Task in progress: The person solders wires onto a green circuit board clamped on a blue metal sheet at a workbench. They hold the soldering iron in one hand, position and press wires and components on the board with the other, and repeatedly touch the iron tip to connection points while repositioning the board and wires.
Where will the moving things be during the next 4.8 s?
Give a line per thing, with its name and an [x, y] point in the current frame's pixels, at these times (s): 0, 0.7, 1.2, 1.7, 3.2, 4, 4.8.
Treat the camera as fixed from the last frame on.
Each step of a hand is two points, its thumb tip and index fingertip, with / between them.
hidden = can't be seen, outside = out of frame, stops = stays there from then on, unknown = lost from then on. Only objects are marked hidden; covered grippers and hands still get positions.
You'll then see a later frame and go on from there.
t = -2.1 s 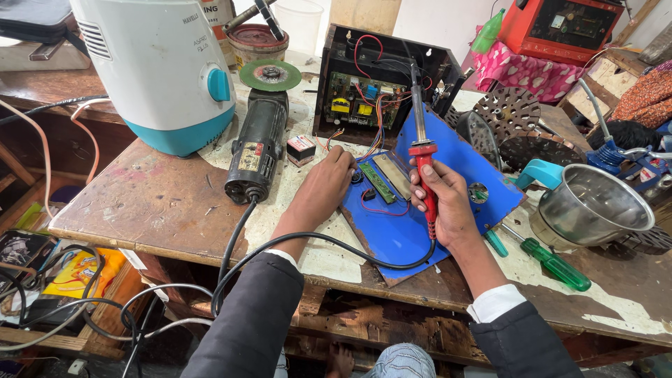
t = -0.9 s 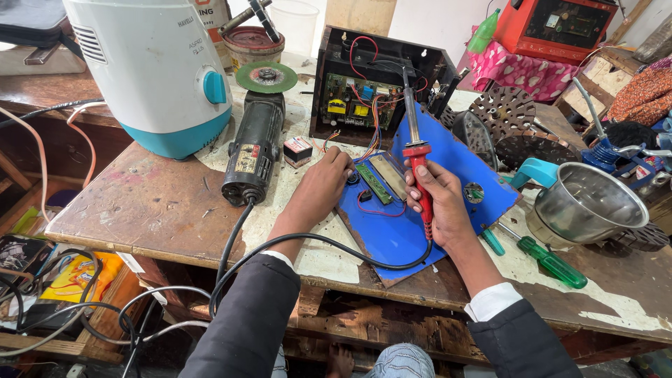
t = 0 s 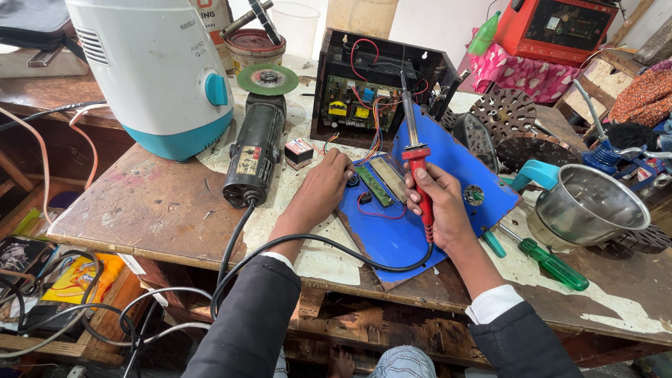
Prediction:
red-handled soldering iron: [416, 156] [415, 157] [416, 156] [417, 154] [431, 155] [417, 158] [416, 158]
left hand: [350, 172]/[348, 169] [349, 172]/[349, 169] [354, 174]/[352, 169] [319, 148]/[317, 151] [368, 190]/[370, 181] [375, 196]/[375, 188] [379, 197]/[375, 189]
right hand: [418, 169]/[405, 166] [418, 170]/[405, 167] [419, 169]/[405, 166] [420, 169]/[406, 164] [400, 184]/[418, 175] [386, 191]/[399, 184] [388, 191]/[402, 176]

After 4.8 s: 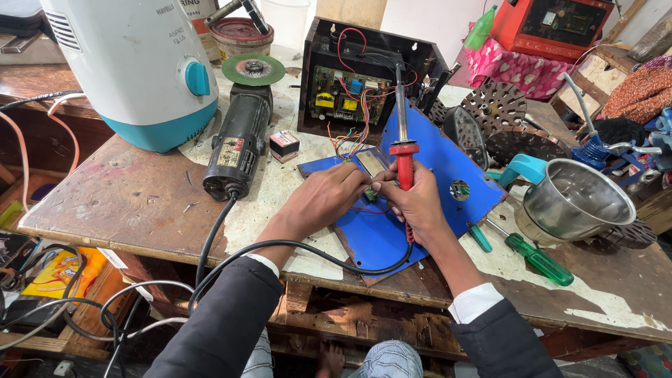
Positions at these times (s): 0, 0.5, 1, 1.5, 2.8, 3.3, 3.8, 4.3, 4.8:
red-handled soldering iron: [404, 151] [409, 151] [404, 153] [409, 152] [411, 151] [413, 151] [415, 150] [418, 150] [421, 151]
left hand: [367, 191]/[363, 183] [364, 187]/[359, 180] [366, 190]/[361, 182] [365, 189]/[361, 182] [342, 161]/[341, 154] [314, 143]/[307, 145] [325, 156]/[321, 160] [345, 171]/[337, 169] [350, 171]/[349, 161]
right hand: [376, 185]/[390, 170] [381, 180]/[395, 171] [376, 186]/[390, 171] [380, 182]/[394, 169] [379, 182]/[395, 168] [383, 181]/[398, 167] [390, 175]/[400, 168] [412, 161]/[402, 168] [417, 161]/[407, 168]

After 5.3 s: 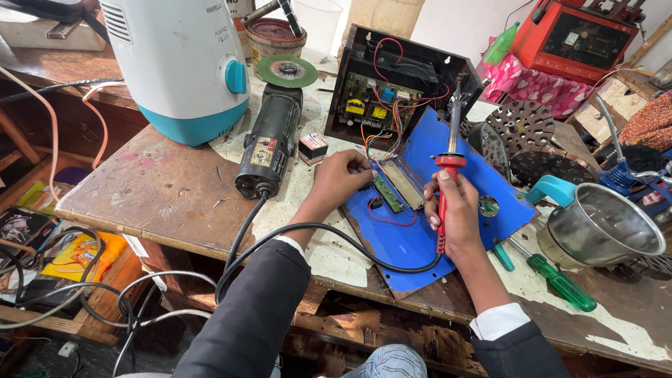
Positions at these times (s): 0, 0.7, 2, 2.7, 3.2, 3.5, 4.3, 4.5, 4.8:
red-handled soldering iron: [450, 163] [449, 162] [443, 177] [436, 233] [432, 250] [425, 241] [423, 236] stops
small black box with white and red label: [313, 147] [313, 147] [312, 160] [327, 196] [340, 203] [340, 193] [346, 198] stops
left hand: [377, 175]/[370, 168] [373, 172]/[367, 169] [330, 171]/[318, 140] [345, 183]/[342, 161] [358, 199]/[349, 173] [351, 189]/[350, 173] [360, 198]/[358, 180] [365, 200]/[360, 179] [369, 200]/[362, 178]
right hand: [445, 172]/[433, 178] [443, 173]/[433, 180] [445, 185]/[432, 193] [437, 246]/[446, 271] [438, 265]/[452, 278] [433, 262]/[445, 262] [427, 254]/[440, 257] stops

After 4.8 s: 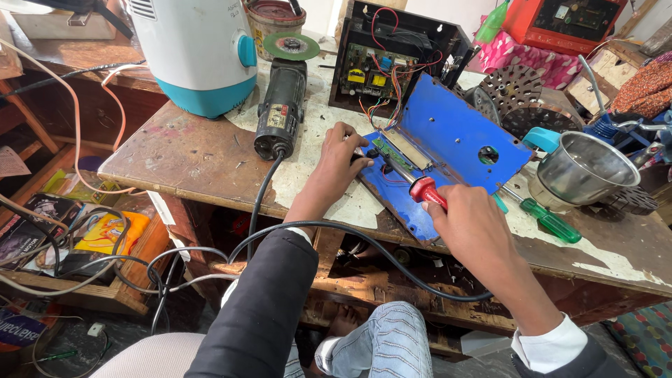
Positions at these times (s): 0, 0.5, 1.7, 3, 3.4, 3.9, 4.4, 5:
red-handled soldering iron: [422, 189] [421, 189] [421, 187] [420, 186] [416, 176] [408, 109] [412, 102] [451, 80]
small black box with white and red label: [356, 155] [359, 155] [364, 155] [363, 157] [324, 139] [336, 140] [350, 144] [338, 149]
left hand: [373, 165]/[366, 144] [375, 164]/[368, 144] [373, 163]/[365, 137] [362, 160]/[362, 127] [338, 136]/[327, 121] [357, 135]/[357, 130] [367, 141]/[371, 137] [358, 144]/[352, 146]
right hand: [427, 203]/[441, 208] [425, 203]/[439, 208] [427, 204]/[438, 207] [426, 202]/[438, 205] [420, 192]/[434, 194] [378, 132]/[378, 131] [379, 119]/[388, 131] [410, 100]/[425, 111]

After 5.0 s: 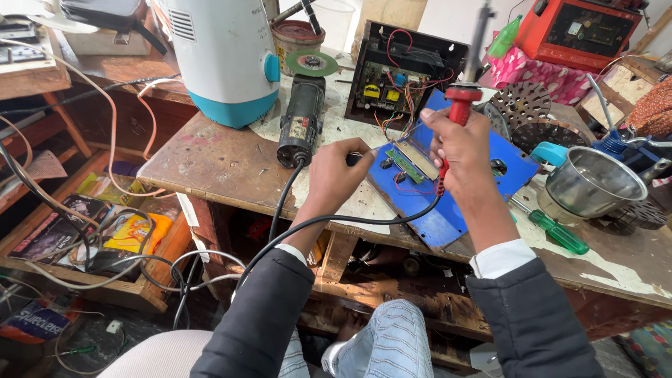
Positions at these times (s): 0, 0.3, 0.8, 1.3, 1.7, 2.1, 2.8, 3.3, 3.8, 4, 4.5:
red-handled soldering iron: [462, 97] [441, 111] [422, 162] [426, 181] [429, 184] [424, 190] [432, 192] stops
small black box with white and red label: [353, 159] [331, 164] [337, 162] [343, 159] [348, 157] hidden hidden hidden hidden hidden hidden
left hand: [373, 155]/[367, 157] [343, 156]/[340, 154] [346, 158]/[341, 152] [355, 156]/[349, 151] [353, 147]/[346, 143] [351, 157]/[345, 150] [348, 161]/[336, 157] [337, 157]/[328, 155] [346, 157]/[339, 155] stops
right hand: [423, 114]/[437, 125] [421, 131]/[434, 146] [423, 174]/[434, 187] [431, 195]/[444, 206] [433, 199]/[444, 207] [428, 204]/[438, 197] [437, 208]/[453, 201] stops

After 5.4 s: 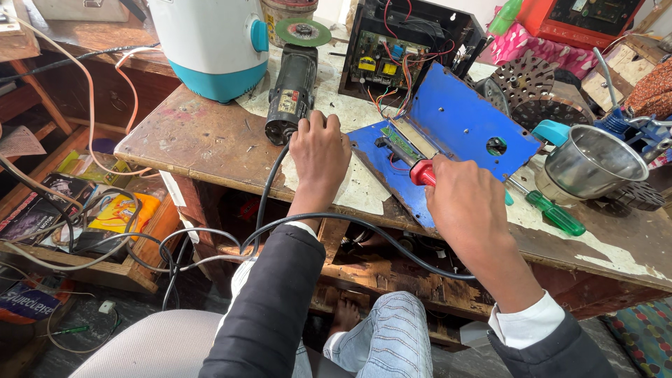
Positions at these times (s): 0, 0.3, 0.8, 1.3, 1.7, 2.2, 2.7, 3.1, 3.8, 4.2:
left hand: [339, 135]/[332, 132] [341, 137]/[333, 134] [342, 137]/[332, 134] [344, 139]/[336, 135] [347, 140]/[338, 136] stops

